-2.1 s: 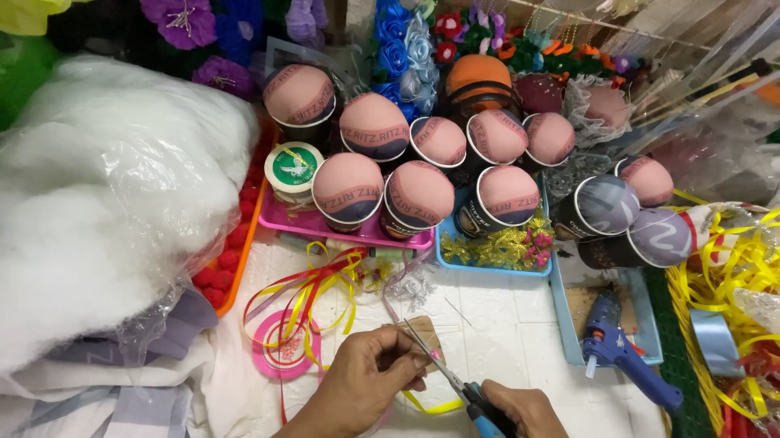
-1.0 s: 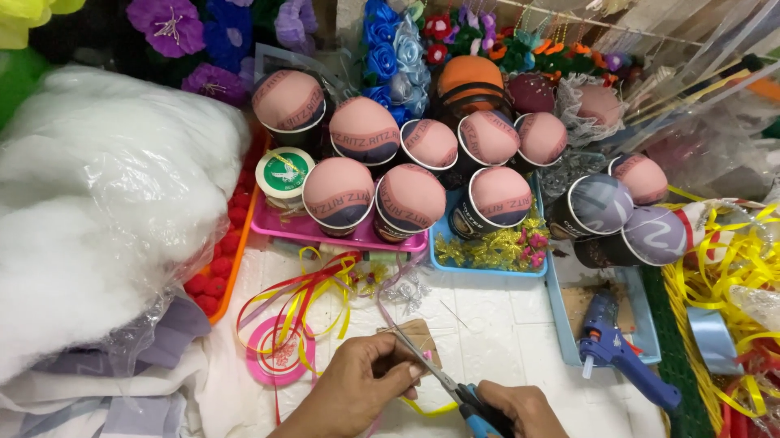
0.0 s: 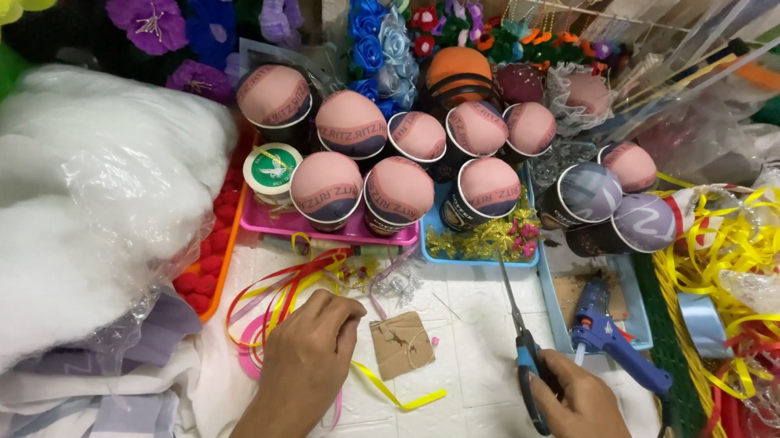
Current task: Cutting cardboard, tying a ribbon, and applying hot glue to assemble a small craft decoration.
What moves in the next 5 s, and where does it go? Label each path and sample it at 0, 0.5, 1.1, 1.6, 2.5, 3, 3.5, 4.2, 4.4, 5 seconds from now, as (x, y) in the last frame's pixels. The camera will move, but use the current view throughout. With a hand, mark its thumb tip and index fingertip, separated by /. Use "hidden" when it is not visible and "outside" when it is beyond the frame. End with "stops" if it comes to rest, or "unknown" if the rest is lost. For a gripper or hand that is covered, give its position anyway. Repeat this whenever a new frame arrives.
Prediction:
blue-handled scissors: (524, 341) (530, 348) (533, 346) (533, 324) stops
tiny pink ribbon bow: (435, 342) hidden hidden hidden (404, 312) (417, 316) (407, 319) (407, 320) (407, 322) (406, 327)
left hand: (352, 318)/(358, 317) (436, 355)/(434, 346) (445, 336)/(436, 333) (396, 307)/(399, 297) (401, 316)/(399, 303) (396, 315)/(403, 306) (403, 323)/(402, 324) stops
right hand: (528, 373)/(527, 374) (528, 379)/(555, 369) (534, 378)/(548, 364) (444, 327)/(436, 321) (417, 318)/(425, 333) (421, 317)/(417, 324) (425, 318)/(415, 321) (418, 320)/(417, 323) (418, 319)/(420, 324) (435, 307)/(427, 301)

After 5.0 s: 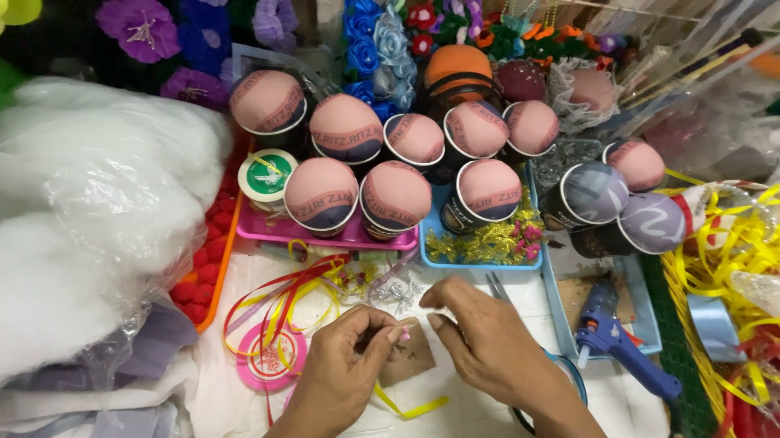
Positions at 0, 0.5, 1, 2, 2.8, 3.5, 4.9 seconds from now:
blue-handled scissors: (502, 296) (502, 296) (502, 296) (502, 296) (502, 296) (527, 349) (469, 413)
tiny pink ribbon bow: (405, 335) (422, 356) stops
left hand: (397, 329)/(399, 337) (418, 351)/(419, 357) (412, 350)/(409, 355) (410, 349)/(408, 356) (409, 351)/(408, 361) (414, 354)/(413, 357) (415, 354)/(414, 358)
right hand: (433, 315)/(425, 309) (444, 363)/(415, 331) (432, 343)/(436, 357) (441, 331)/(440, 340) (439, 349)/(441, 356) (541, 410)/(550, 365) outside/(469, 430)

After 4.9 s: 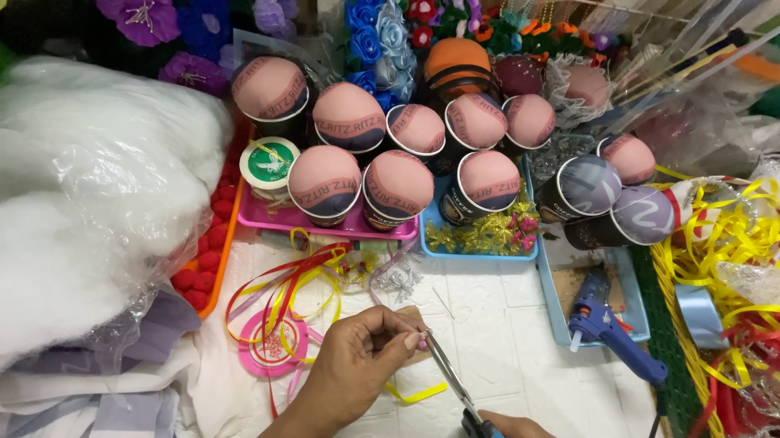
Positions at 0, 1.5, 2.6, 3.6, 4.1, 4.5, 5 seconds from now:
blue-handled scissors: (464, 400) (459, 390) (475, 385) (503, 338) stops
blue hot glue gun: (600, 324) (600, 324) (600, 324) (600, 324) (604, 323) (524, 400) (491, 394)
tiny pink ribbon bow: (422, 343) (412, 348) (410, 322) (413, 332) (414, 329) (419, 330) (422, 335)
left hand: (417, 339)/(416, 343) (413, 343)/(407, 342) (404, 321)/(407, 322) (406, 329)/(410, 337) (407, 326)/(414, 334) (412, 329)/(413, 335) (414, 334)/(409, 349)
right hand: (475, 435)/(464, 417) (466, 430)/(482, 434) (473, 430)/(466, 422) (574, 376)/(576, 347) (620, 366)/(629, 321) outside/(544, 396) (494, 416)/(503, 387)

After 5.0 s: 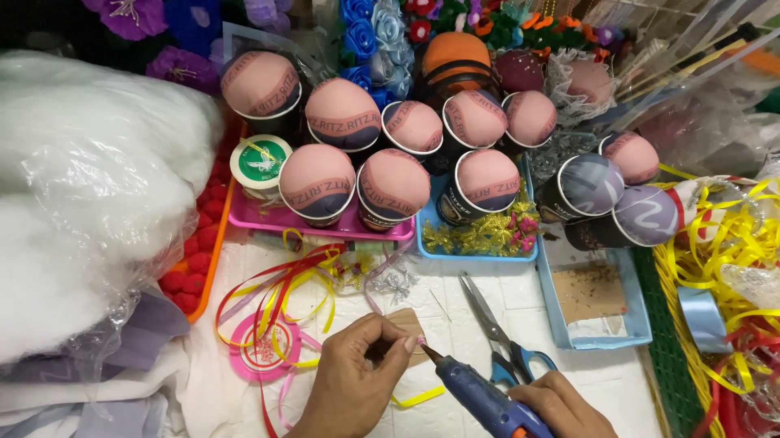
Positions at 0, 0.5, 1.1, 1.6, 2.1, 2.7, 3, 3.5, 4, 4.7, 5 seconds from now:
blue hot glue gun: (490, 402) (489, 399) (491, 401) (497, 402) (494, 394) (504, 390) (600, 338) (594, 327) stops
tiny pink ribbon bow: (419, 341) (419, 343) (420, 342) (420, 340) (421, 342) (420, 342) (420, 342) (426, 351) (431, 370) stops
left hand: (411, 340)/(406, 356) (411, 342)/(407, 356) (412, 341)/(406, 355) (411, 339)/(408, 350) (413, 342)/(408, 355) (411, 341)/(406, 352) (411, 341)/(406, 351) (422, 351)/(412, 361) (426, 363)/(421, 377) (431, 366)/(423, 380) (430, 368)/(437, 373)
right hand: (493, 424)/(503, 393) (494, 426)/(507, 395) (493, 426)/(511, 397) (503, 431)/(511, 398) (499, 427)/(510, 401) (511, 426)/(517, 397) (604, 373)/(621, 342) (553, 370)/(558, 345) (436, 373)/(437, 362) (433, 368)/(433, 369) (435, 361)/(434, 378)

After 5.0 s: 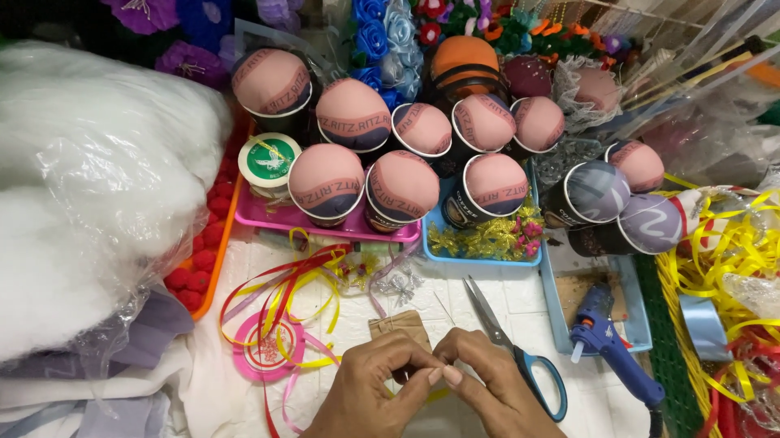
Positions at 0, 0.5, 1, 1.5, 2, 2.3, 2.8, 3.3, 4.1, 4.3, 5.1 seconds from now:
tiny pink ribbon bow: (441, 370) (435, 355) (435, 354) (418, 340) (422, 344) (419, 341) (410, 335) (411, 328) hidden hidden hidden
left hand: (438, 370)/(445, 375) (431, 356)/(425, 367) (431, 356)/(429, 366) (415, 344)/(420, 332) (422, 344)/(419, 339) (418, 342)/(412, 337) (409, 333)/(401, 331) (408, 329)/(399, 328) (403, 330)/(403, 324) (403, 336)/(403, 329) (403, 335)/(400, 331)
right hand: (443, 363)/(441, 381) (474, 359)/(464, 356) (444, 348)/(446, 360) (421, 334)/(426, 346) (424, 333)/(423, 350) (430, 331)/(422, 346) (438, 318)/(424, 325) (439, 328)/(426, 327) (434, 339)/(421, 336) (434, 340)/(414, 331) (436, 341)/(428, 342)

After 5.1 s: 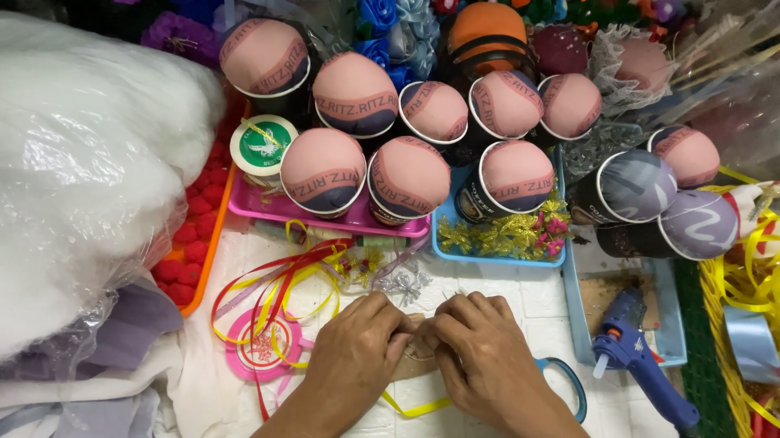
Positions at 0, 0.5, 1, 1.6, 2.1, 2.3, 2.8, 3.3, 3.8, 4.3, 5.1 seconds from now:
tiny pink ribbon bow: hidden hidden hidden hidden hidden hidden hidden hidden (418, 329) (425, 342) (409, 344)
right hand: (443, 346)/(433, 347) (438, 343)/(428, 340) (431, 342)/(427, 342) (422, 340)/(424, 336) (423, 338)/(425, 338) (424, 341)/(426, 339) (429, 341)/(430, 341) (428, 341)/(433, 344) (435, 329)/(433, 335) (428, 339)/(434, 343) (440, 322)/(439, 324)

